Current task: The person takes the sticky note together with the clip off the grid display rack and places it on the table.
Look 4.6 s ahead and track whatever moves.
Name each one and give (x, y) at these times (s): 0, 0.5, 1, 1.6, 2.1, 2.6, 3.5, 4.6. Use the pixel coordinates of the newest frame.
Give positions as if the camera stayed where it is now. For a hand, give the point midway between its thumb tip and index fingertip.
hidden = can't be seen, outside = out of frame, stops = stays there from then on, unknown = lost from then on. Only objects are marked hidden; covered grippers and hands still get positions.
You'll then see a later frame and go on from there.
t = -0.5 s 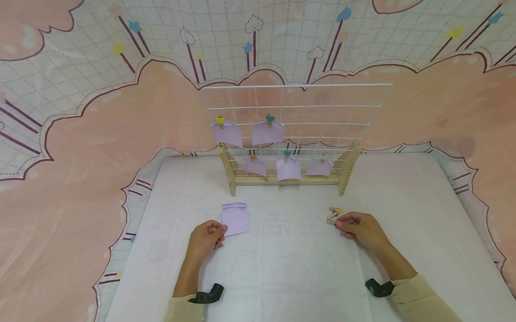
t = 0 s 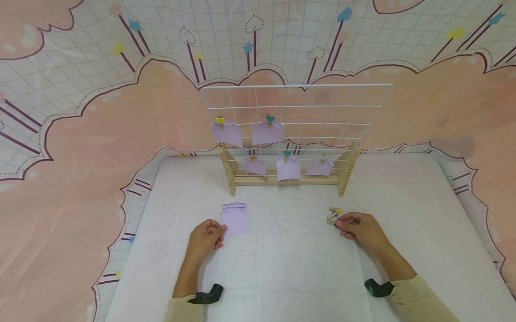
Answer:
purple sticky note: (268, 133) (268, 133) (268, 133) (268, 133) (268, 133) (268, 133) (264, 134) (259, 157)
wooden clip with green ornament: (270, 119) (270, 119) (270, 119) (270, 119) (270, 119) (270, 119) (270, 120) (288, 138)
left hand: (219, 228) (217, 226) (222, 209) (244, 172) (251, 143) (252, 139) (252, 140) (240, 164)
right hand: (331, 222) (332, 218) (323, 197) (293, 175) (272, 142) (260, 119) (265, 118) (288, 136)

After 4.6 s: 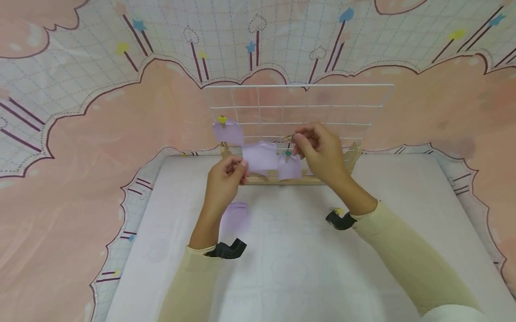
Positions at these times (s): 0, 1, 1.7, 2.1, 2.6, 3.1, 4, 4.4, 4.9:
purple sticky note: (260, 157) (247, 190) (242, 197) (239, 201) (236, 207) (234, 213) (235, 222) stops
wooden clip with green ornament: (289, 138) (329, 179) (334, 194) (335, 201) (335, 208) (336, 214) (336, 224) (338, 229) (338, 229)
left hand: (242, 164) (231, 198) (226, 206) (223, 211) (221, 215) (219, 221) (220, 228) stops
right hand: (290, 136) (327, 179) (332, 196) (334, 201) (335, 209) (335, 216) (336, 226) stops

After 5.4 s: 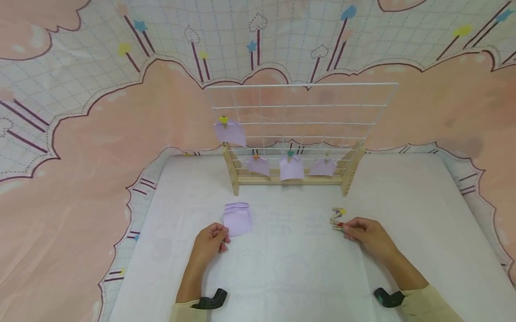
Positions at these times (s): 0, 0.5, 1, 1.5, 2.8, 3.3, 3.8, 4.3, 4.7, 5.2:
left hand: (223, 231) (224, 234) (223, 235) (223, 234) (222, 233) (217, 207) (212, 163) (213, 137) stops
right hand: (337, 228) (337, 228) (337, 228) (336, 228) (339, 223) (324, 203) (287, 177) (250, 146) (223, 127) (215, 119)

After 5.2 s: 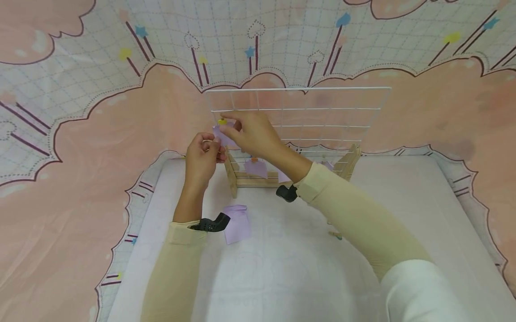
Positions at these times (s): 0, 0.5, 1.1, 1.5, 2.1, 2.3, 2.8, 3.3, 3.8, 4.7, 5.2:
purple sticky note: (224, 138) (221, 136) (223, 138) (222, 139) (224, 143) (225, 145) (225, 151) (222, 162) (224, 172) (228, 209) (229, 220)
wooden clip with yellow ornament: (222, 123) (222, 123) (221, 122) (223, 122) (227, 123) (234, 126) (250, 140) (271, 150) (290, 162) (315, 189) (326, 207)
left hand: (213, 139) (213, 139) (213, 139) (210, 141) (208, 147) (207, 149) (207, 156) (204, 166) (207, 177) (212, 212) (214, 224)
right hand: (214, 122) (214, 123) (214, 120) (215, 117) (223, 121) (231, 123) (247, 136) (270, 148) (291, 160) (312, 186) (325, 207)

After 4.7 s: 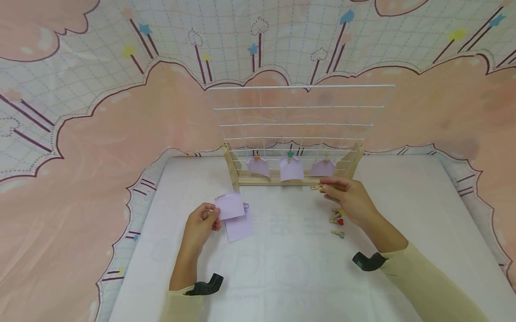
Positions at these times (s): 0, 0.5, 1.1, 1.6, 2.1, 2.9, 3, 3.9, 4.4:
purple sticky note: (230, 207) (231, 217) (233, 222) (233, 223) (233, 224) (234, 229) (235, 230) stops
wooden clip with yellow ornament: (317, 187) (328, 205) (334, 224) (333, 235) (334, 236) (337, 234) stops
left hand: (214, 210) (216, 221) (217, 226) (218, 226) (218, 227) (219, 232) stops
right hand: (315, 184) (327, 205) (331, 224) (332, 235) (333, 234) (337, 236) stops

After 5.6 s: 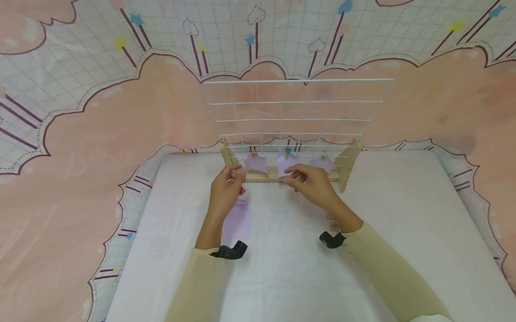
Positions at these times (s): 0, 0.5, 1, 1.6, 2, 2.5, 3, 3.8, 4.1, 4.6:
purple sticky note: (256, 164) (256, 164) (252, 165) (253, 163) (254, 163) (255, 165) (256, 166) (247, 178) (244, 184) (238, 198)
wooden clip with orange ornament: (254, 155) (254, 155) (254, 153) (254, 152) (253, 152) (254, 153) (258, 155) (275, 169) (286, 172) (306, 180)
left hand: (238, 170) (241, 161) (242, 159) (242, 161) (241, 161) (241, 162) (240, 167) (230, 178) (226, 184) (220, 196)
right hand: (279, 177) (250, 156) (244, 152) (246, 151) (247, 151) (248, 150) (252, 150) (272, 164) (284, 169) (305, 179)

